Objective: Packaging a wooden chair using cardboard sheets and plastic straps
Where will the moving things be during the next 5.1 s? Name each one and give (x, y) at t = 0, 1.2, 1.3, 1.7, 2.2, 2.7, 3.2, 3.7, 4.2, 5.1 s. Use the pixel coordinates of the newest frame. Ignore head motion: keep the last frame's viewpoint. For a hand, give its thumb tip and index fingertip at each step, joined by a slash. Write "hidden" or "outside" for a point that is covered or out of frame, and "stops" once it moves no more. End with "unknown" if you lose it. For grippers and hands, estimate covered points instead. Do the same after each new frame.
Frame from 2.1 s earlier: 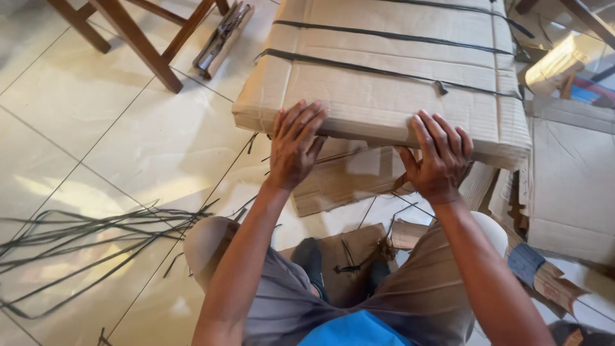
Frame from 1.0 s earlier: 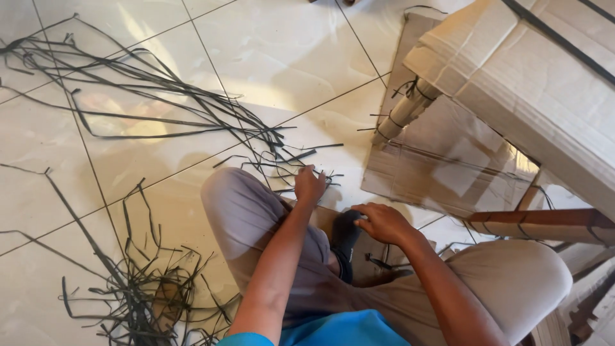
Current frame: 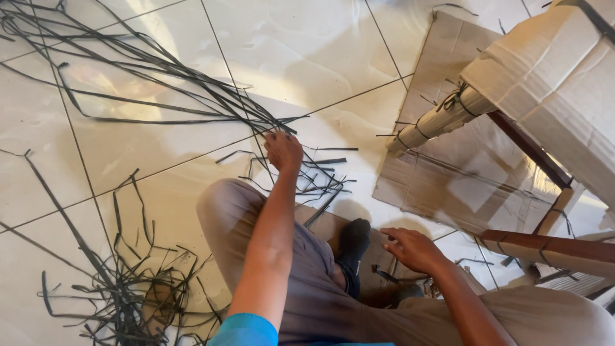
thin black plastic strap: (273, 134) (341, 149) (364, 167) (380, 177) (410, 193) (452, 230) (446, 227) (462, 224) (492, 187) (443, 135)
left hand: (291, 138)/(287, 138) (376, 167)/(372, 160) (398, 187)/(393, 181) (405, 191)/(402, 192) (446, 213)/(440, 214) (453, 261)/(453, 261) (437, 175)/(447, 180) (451, 254)/(442, 252) (429, 141)/(424, 138) (418, 84)/(421, 74)
right hand: (388, 245)/(383, 232) (403, 213)/(408, 201) (409, 212)/(421, 192) (433, 227)/(431, 224) (480, 252)/(489, 239) (472, 250)/(471, 249) (475, 275)/(473, 283) (458, 225)/(455, 219) (506, 189)/(501, 189) (454, 136)/(448, 136)

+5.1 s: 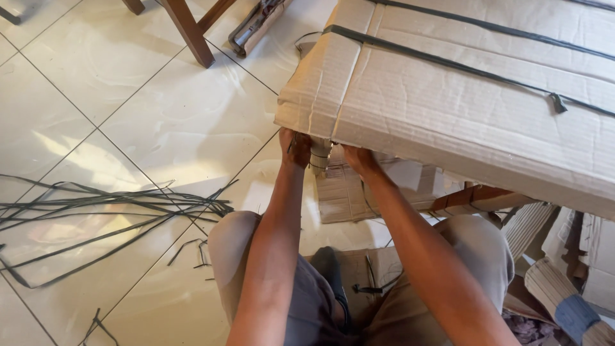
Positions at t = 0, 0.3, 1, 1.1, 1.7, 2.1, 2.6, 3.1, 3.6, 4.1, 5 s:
thin black plastic strap: (336, 144) (347, 138) (379, 154) (384, 158) (398, 173) (421, 180) (461, 211) (447, 235) (452, 232) (452, 229) (386, 168)
left hand: (293, 116)/(292, 107) (275, 130)/(271, 121) (352, 176)/(357, 180) (375, 179)/(376, 191) (448, 190)/(450, 195) (482, 200)/(479, 206) (440, 174)/(435, 182) (445, 176)/(440, 183) (449, 171)/(445, 178) (454, 170)/(453, 177) (418, 171)/(420, 174)
right hand: (343, 142)/(341, 143) (350, 145)/(346, 143) (417, 178)/(412, 183) (429, 185)/(426, 188) (454, 207)/(452, 205) (471, 208)/(470, 206) (530, 195)/(523, 192) (525, 192)/(514, 190) (566, 227)/(556, 225) (550, 190)/(542, 189) outside

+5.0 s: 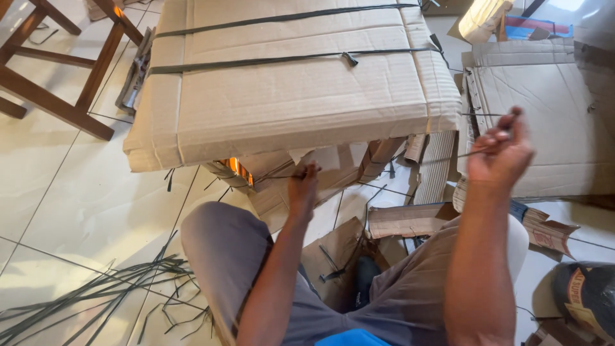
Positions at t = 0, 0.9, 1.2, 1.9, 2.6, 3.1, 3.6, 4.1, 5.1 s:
thin black plastic strap: (279, 177) (108, 124) (128, 116) (164, 6) outside (272, 8) (294, 12) (304, 10) outside
left hand: (313, 165)/(319, 166) (80, 119)/(103, 129) (106, 89)/(102, 85) outside outside outside outside outside (209, 11)/(209, 5)
right hand: (526, 120)/(522, 107) (449, 14)/(446, 14) outside outside outside outside outside outside outside

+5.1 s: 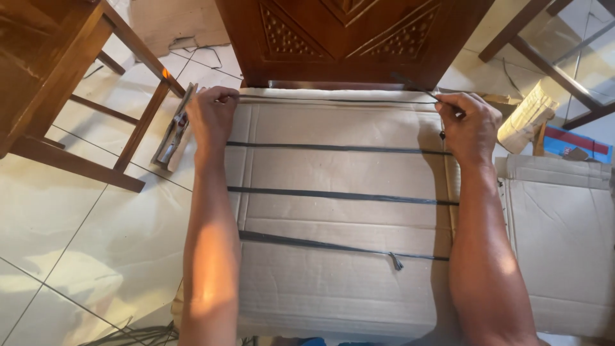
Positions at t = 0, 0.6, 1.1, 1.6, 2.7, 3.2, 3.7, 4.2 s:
thin black plastic strap: (332, 100) (331, 96) (338, 98) (335, 103) (342, 102) (349, 97) (350, 99) (343, 105)
left hand: (236, 99)/(237, 96) (221, 100)/(224, 94) (220, 103)/(220, 103) (437, 113)/(439, 105) (442, 104)/(444, 101) (452, 89)/(454, 84) (457, 114)/(452, 113) (430, 93)/(422, 100)
right hand: (438, 105)/(439, 96) (455, 100)/(455, 96) (472, 98)/(474, 95) (465, 100)/(468, 97) (454, 103)/(461, 99) (460, 101)/(456, 105) (466, 101)/(461, 104) (464, 105)/(461, 106)

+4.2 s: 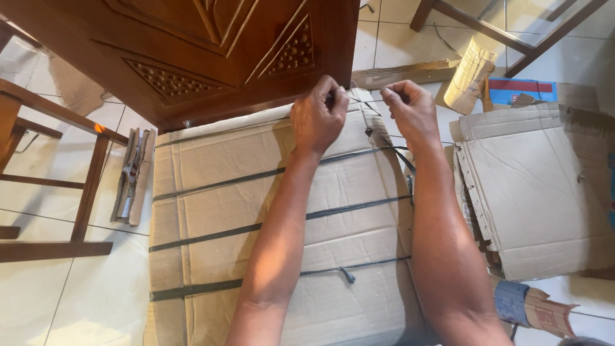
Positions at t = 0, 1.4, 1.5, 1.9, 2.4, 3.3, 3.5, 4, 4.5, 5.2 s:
left hand: (343, 92)/(339, 100) (347, 82)/(349, 96) (349, 81)/(351, 95) (355, 79)/(357, 93) (347, 73)/(350, 84) (345, 73)/(344, 69) (345, 117)/(331, 94) (357, 126)/(364, 122) (356, 121)/(365, 113) (364, 130)/(367, 126)
right hand: (385, 91)/(383, 93) (389, 104)/(386, 116) (381, 106)/(382, 113) (387, 84)/(384, 88) (392, 80)/(389, 85) (378, 90)/(376, 92) (381, 88)/(377, 92) stops

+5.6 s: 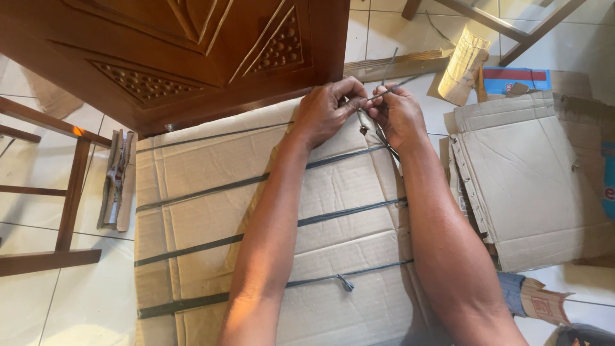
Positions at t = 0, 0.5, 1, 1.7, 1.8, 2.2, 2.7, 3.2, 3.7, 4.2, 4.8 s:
left hand: (363, 106)/(365, 102) (361, 108)/(357, 104) (358, 106)/(357, 104) (356, 105)/(358, 103) (356, 107)/(360, 104) (355, 112)/(361, 103) (355, 111)/(358, 101) (353, 107)/(361, 106) (359, 105)/(357, 105) (353, 106)/(348, 105) (366, 94)/(361, 95)
right hand: (384, 86)/(380, 89) (381, 89)/(379, 93) (361, 122)/(367, 114) (367, 99)/(366, 93) (368, 97)/(369, 94) (366, 103)/(366, 101) (366, 112)/(366, 109) (365, 100)/(367, 110) (366, 99)/(368, 107) (376, 101)/(378, 109) (372, 104)/(373, 104)

